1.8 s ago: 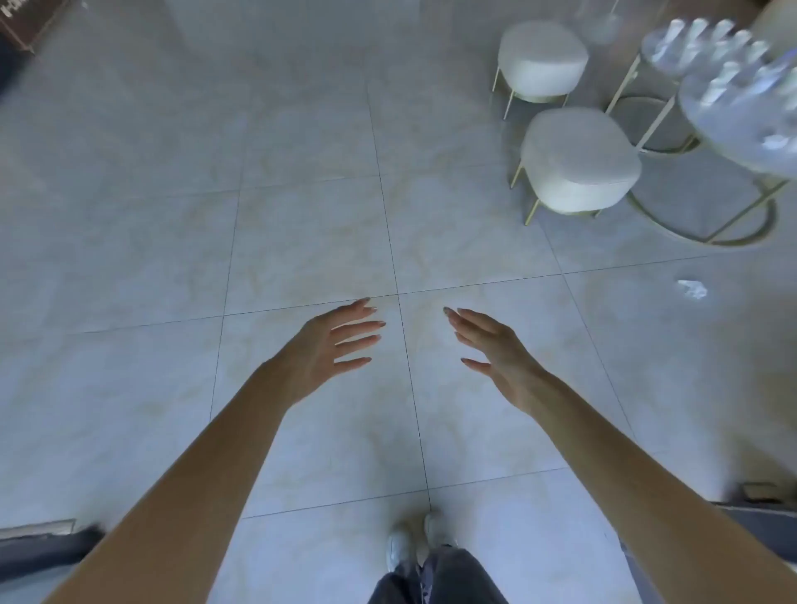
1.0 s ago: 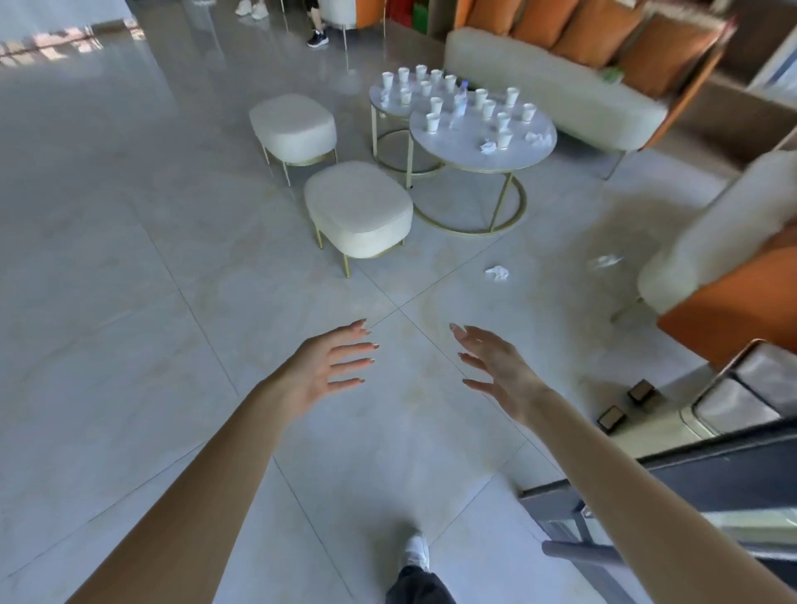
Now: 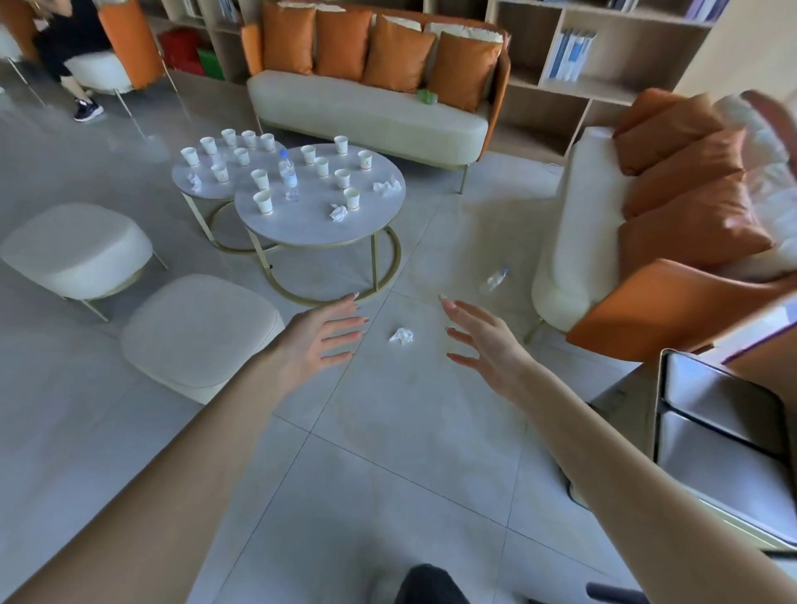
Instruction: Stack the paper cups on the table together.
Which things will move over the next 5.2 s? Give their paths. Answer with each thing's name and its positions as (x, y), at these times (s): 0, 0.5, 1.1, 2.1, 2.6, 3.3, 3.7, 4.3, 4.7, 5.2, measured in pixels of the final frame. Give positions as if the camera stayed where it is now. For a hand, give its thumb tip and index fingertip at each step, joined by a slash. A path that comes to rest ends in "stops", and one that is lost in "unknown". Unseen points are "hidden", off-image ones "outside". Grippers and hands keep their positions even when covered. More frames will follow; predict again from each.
white paper cup with orange band: (352, 199) (352, 199) (352, 199) (352, 199) (352, 199) (350, 198) (340, 165) (328, 170) (325, 173) (333, 160)
white paper cup with orange band: (342, 179) (342, 179) (342, 179) (342, 179) (342, 179) (342, 179) (342, 179) (342, 179) (340, 179) (327, 135)
left hand: (354, 298)/(364, 310) (379, 200)/(382, 215) (384, 150)/(387, 163) (374, 156)/(376, 166) (346, 169)/(351, 177) (332, 186)/(333, 190) (336, 168)/(332, 173) (333, 163)/(330, 171) (329, 163)/(326, 175) (338, 154)/(331, 161)
right hand: (443, 300)/(449, 300) (444, 197)/(449, 210) (428, 152)/(432, 167) (401, 151)/(402, 166) (366, 165)/(368, 173) (345, 200)/(351, 186) (334, 158)/(337, 159) (338, 161)/(341, 156) (339, 181)/(339, 169) (328, 129)/(324, 131)

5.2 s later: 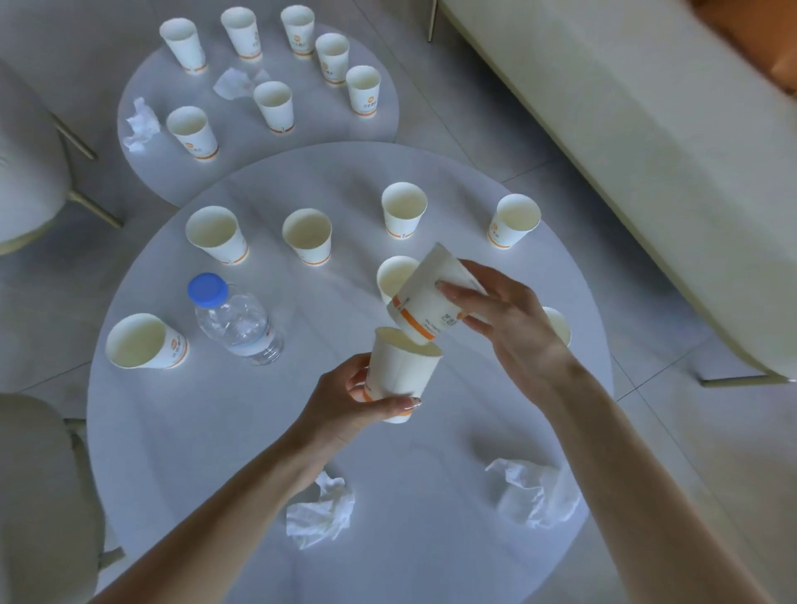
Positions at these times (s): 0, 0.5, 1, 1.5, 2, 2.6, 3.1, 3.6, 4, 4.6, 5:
white paper cup with orange band: (401, 374) (449, 359) (451, 358) (453, 350) (436, 342) (338, 353) outside outside outside outside outside
white paper cup with orange band: (432, 295) (453, 325) (451, 324) (451, 316) (435, 306) (338, 303) outside outside outside outside outside
white paper cup with orange band: (555, 326) (555, 326) (532, 331) (516, 268) (451, 271) (333, 292) outside outside outside outside outside
white paper cup with orange band: (146, 342) (146, 342) (146, 342) (146, 342) (146, 342) (146, 342) (146, 342) (146, 342) (146, 342) (82, 244) outside
left hand: (414, 409)/(396, 367) (468, 385)/(447, 348) (472, 374)/(451, 357) (473, 370)/(448, 348) (454, 362)/(431, 334) (360, 380)/(345, 341) outside outside outside outside outside
right hand: (439, 296)/(433, 273) (460, 302)/(449, 298) (508, 352)/(551, 299) (522, 259)/(523, 240) (444, 282)/(458, 224) (302, 317)/(329, 256) outside (35, 364)/(93, 306) (99, 369)/(149, 293) (39, 236)/(105, 206) outside

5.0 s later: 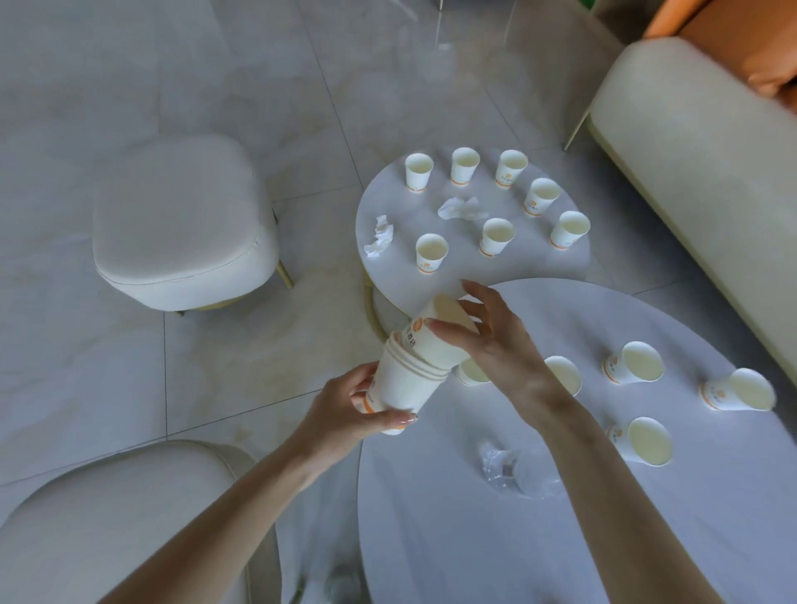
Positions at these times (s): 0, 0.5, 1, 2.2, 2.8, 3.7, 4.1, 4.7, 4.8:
white paper cup with orange band: (398, 391) (464, 344) (462, 272) (477, 304) (506, 316) (497, 321) (497, 312) (520, 327) (524, 332)
white paper cup with orange band: (413, 362) (481, 322) (481, 253) (498, 289) (526, 303) (515, 306) (518, 297) (545, 317) (550, 322)
white paper cup with orange band: (417, 355) (485, 315) (486, 249) (502, 286) (531, 300) (519, 303) (522, 293) (550, 315) (554, 320)
white paper cup with orange band: (438, 330) (490, 305) (490, 251) (506, 287) (533, 303) (521, 305) (524, 296) (552, 318) (557, 323)
white paper cup with orange band: (473, 371) (473, 371) (473, 371) (572, 267) (546, 287) (528, 296) (532, 286) (562, 309) (567, 314)
white paper cup with orange band: (562, 376) (562, 376) (562, 376) (562, 376) (562, 376) (554, 374) (585, 340) (596, 299) (594, 307)
left hand: (417, 427)/(404, 380) (473, 371)/(470, 332) (463, 280)/(464, 266) (480, 306)/(481, 299) (508, 319)/(514, 307) (498, 320)/(501, 315) (500, 310)/(503, 305) (521, 329)/(530, 320) (525, 333)/(534, 325)
right hand: (427, 320)/(458, 275) (473, 291)/(502, 265) (533, 238)/(530, 251) (587, 246)/(619, 265) (535, 271)/(565, 277) (526, 369)/(570, 365) (585, 321)/(607, 327) (619, 269)/(637, 277) (614, 277)/(633, 285)

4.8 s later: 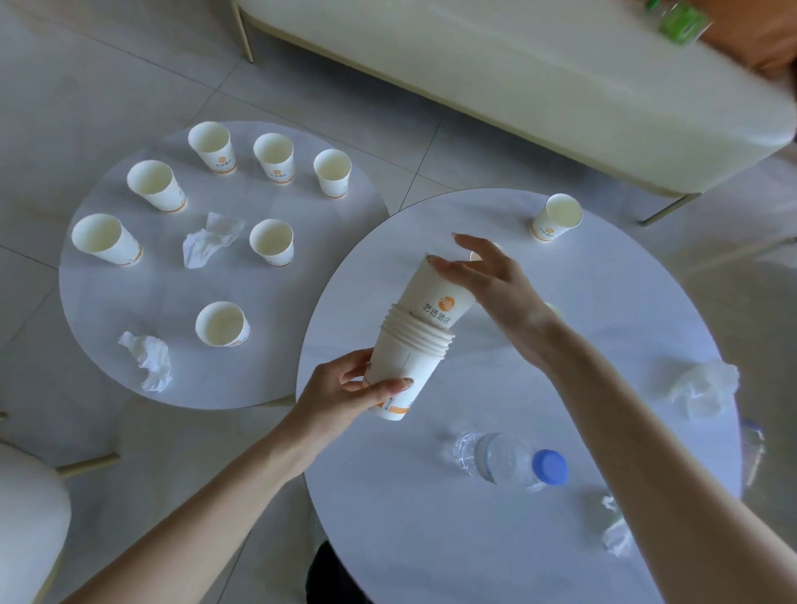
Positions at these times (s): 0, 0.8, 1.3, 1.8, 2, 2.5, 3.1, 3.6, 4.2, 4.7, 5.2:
white paper cup with orange band: (400, 379) (478, 360) (478, 354) (508, 336) (518, 330) (512, 307) (456, 286) (463, 289) (479, 287) stops
white paper cup with orange band: (412, 344) (489, 324) (485, 322) (517, 306) (528, 300) (520, 277) (459, 256) (469, 261) (487, 260) (485, 255) (482, 261)
white paper cup with orange band: (415, 338) (490, 317) (486, 317) (520, 301) (531, 294) (521, 271) (461, 251) (470, 254) (488, 254) (487, 250) (483, 256)
white paper cup with orange band: (417, 330) (493, 310) (489, 311) (521, 295) (533, 288) (524, 265) (462, 245) (472, 249) (490, 249) (488, 244) (484, 251)
white paper cup with orange band: (421, 323) (493, 304) (487, 306) (520, 290) (532, 283) (524, 259) (463, 240) (472, 244) (491, 244) (489, 239) (485, 246)
white paper cup with orange band: (437, 294) (502, 297) (496, 299) (531, 282) (544, 275) (534, 251) (469, 232) (479, 235) (498, 235) (496, 230) (492, 238)
white paper cup with orange band: (537, 326) (537, 326) (538, 320) (585, 243) (564, 247) (539, 241) (468, 226) (480, 228) (500, 229) (495, 225) (492, 233)
white paper cup with orange band: (488, 263) (488, 263) (488, 263) (488, 263) (488, 263) (487, 261) (486, 260) (524, 186) (505, 214) (495, 219) (492, 228)
left hand: (403, 384)/(401, 357) (479, 357)/(479, 345) (479, 349)/(479, 341) (512, 332)/(508, 319) (525, 328)/(521, 316) (513, 303)/(509, 292) (461, 281)/(454, 280) (470, 287)/(461, 276) (486, 286)/(478, 273) stops
right hand: (433, 259)/(447, 235) (541, 279)/(535, 275) (518, 338)/(552, 300) (599, 220)/(593, 210) (570, 226)/(564, 212) (557, 227)/(524, 225) (467, 275)/(492, 235) (548, 160)/(548, 163) (512, 192)/(504, 182) (505, 207)/(495, 202) (542, 212)/(587, 189)

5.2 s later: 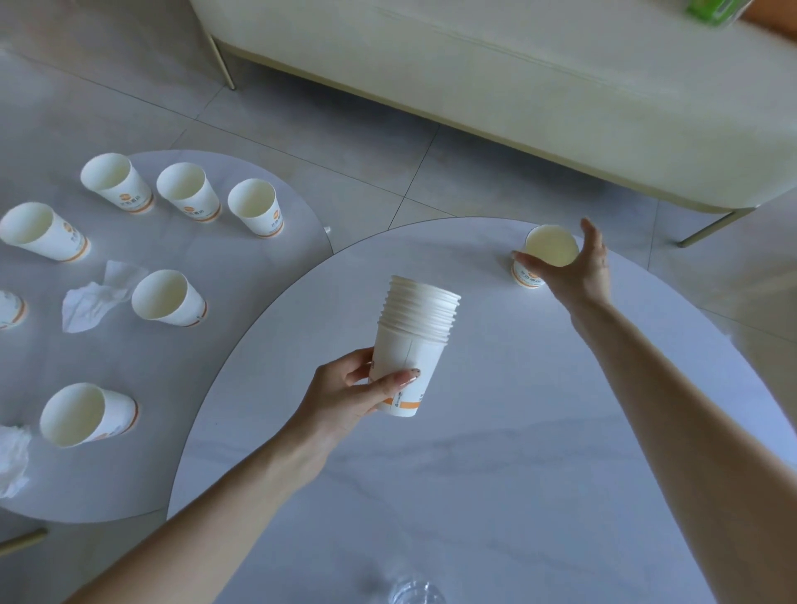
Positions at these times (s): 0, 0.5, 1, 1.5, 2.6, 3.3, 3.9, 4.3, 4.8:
white paper cup with orange band: (403, 374) (401, 372) (368, 390) (275, 409) outside outside outside outside outside
white paper cup with orange band: (412, 334) (411, 331) (381, 345) (302, 331) outside outside outside outside outside
white paper cup with orange band: (415, 326) (413, 323) (384, 336) (307, 313) outside outside outside outside outside
white paper cup with orange band: (416, 319) (415, 316) (388, 327) (312, 298) outside outside outside outside outside
white paper cup with orange band: (418, 311) (417, 308) (389, 319) (317, 283) outside outside outside outside outside
white paper cup with orange band: (421, 304) (420, 301) (392, 310) (322, 265) outside outside outside outside outside
white paper cup with orange band: (423, 295) (421, 293) (396, 301) (330, 247) outside outside outside outside outside
white paper cup with orange band: (426, 286) (424, 284) (398, 291) (331, 224) hidden outside outside outside outside
white paper cup with orange band: (544, 255) (536, 256) (488, 245) (347, 25) hidden outside outside outside outside
white paper cup with orange band: (88, 415) (88, 415) (88, 415) (88, 415) (88, 415) (88, 415) (84, 410) outside outside
left hand: (410, 370)/(408, 354) (406, 368)/(403, 351) (373, 387)/(373, 363) (286, 433)/(277, 359) outside outside outside outside outside
right hand: (518, 252)/(585, 218) (513, 254)/(566, 231) (513, 214)/(527, 207) outside/(375, 65) outside outside (53, 442)/(93, 368) outside/(28, 223) outside

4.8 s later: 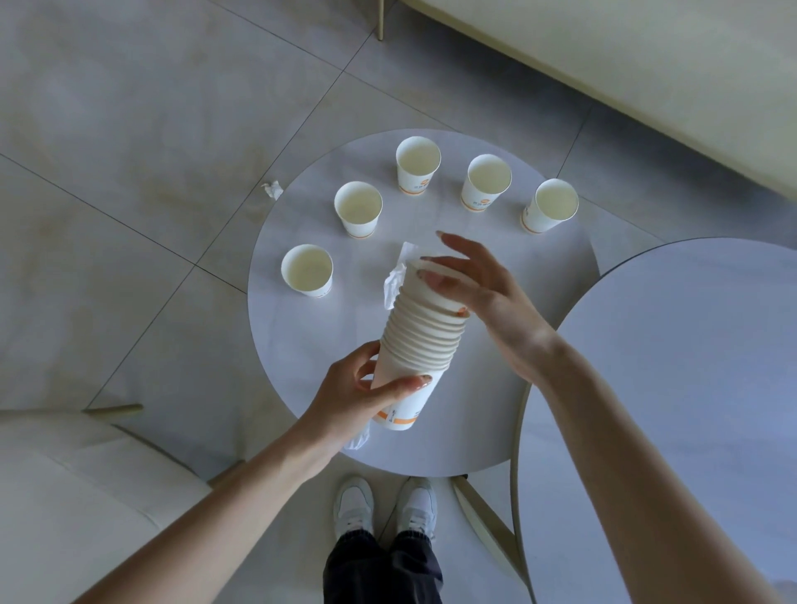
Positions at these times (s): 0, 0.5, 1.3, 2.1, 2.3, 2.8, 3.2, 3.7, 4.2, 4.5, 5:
white paper cup with orange band: (403, 392) (406, 382) (402, 365) (496, 333) (562, 281) hidden (166, 37) (129, 118) (170, 216) (161, 221) (186, 206)
white paper cup with orange band: (413, 361) (414, 348) (407, 329) (510, 242) (588, 142) hidden outside (136, 50) (179, 178) (171, 187) (203, 177)
white paper cup with orange band: (416, 354) (416, 341) (408, 322) (516, 225) (599, 113) hidden outside (138, 35) (180, 171) (173, 180) (206, 170)
white paper cup with orange band: (418, 346) (418, 334) (409, 315) (519, 204) (603, 79) hidden outside (139, 21) (181, 163) (174, 173) (210, 163)
white paper cup with orange band: (421, 339) (419, 326) (410, 308) (522, 187) (615, 48) hidden outside (138, 9) (182, 157) (176, 167) (213, 156)
white paper cup with orange band: (423, 331) (421, 319) (411, 301) (528, 165) (620, 17) hidden outside outside (183, 150) (177, 160) (216, 150)
white paper cup with orange band: (426, 323) (423, 312) (412, 294) (531, 147) outside hidden outside outside (183, 144) (179, 154) (219, 143)
white paper cup with orange band: (430, 314) (425, 303) (413, 286) (538, 124) outside hidden hidden outside (184, 136) (180, 148) (222, 136)
white paper cup with orange band: (433, 305) (427, 295) (414, 280) (542, 101) outside hidden hidden outside (184, 128) (181, 141) (225, 128)
white paper cup with orange band: (440, 285) (430, 285) (417, 272) (546, 82) outside hidden hidden outside (187, 123) (184, 137) (230, 124)
white paper cup with orange band: hidden hidden (487, 287) outside hidden hidden hidden outside (181, 111) (181, 125) (229, 110)
white paper cup with orange band: (308, 270) (308, 270) (308, 270) (308, 270) (308, 270) (308, 270) (308, 270) (308, 270) (308, 270) (306, 223) (241, 56)
left hand: (422, 384)/(408, 352) (420, 366)/(413, 344) (420, 345)/(409, 331) (562, 292)/(496, 240) (658, 199)/(567, 142) unknown
right hand: (427, 284)/(434, 235) (465, 261)/(465, 248) (473, 278)/(506, 252) outside unknown

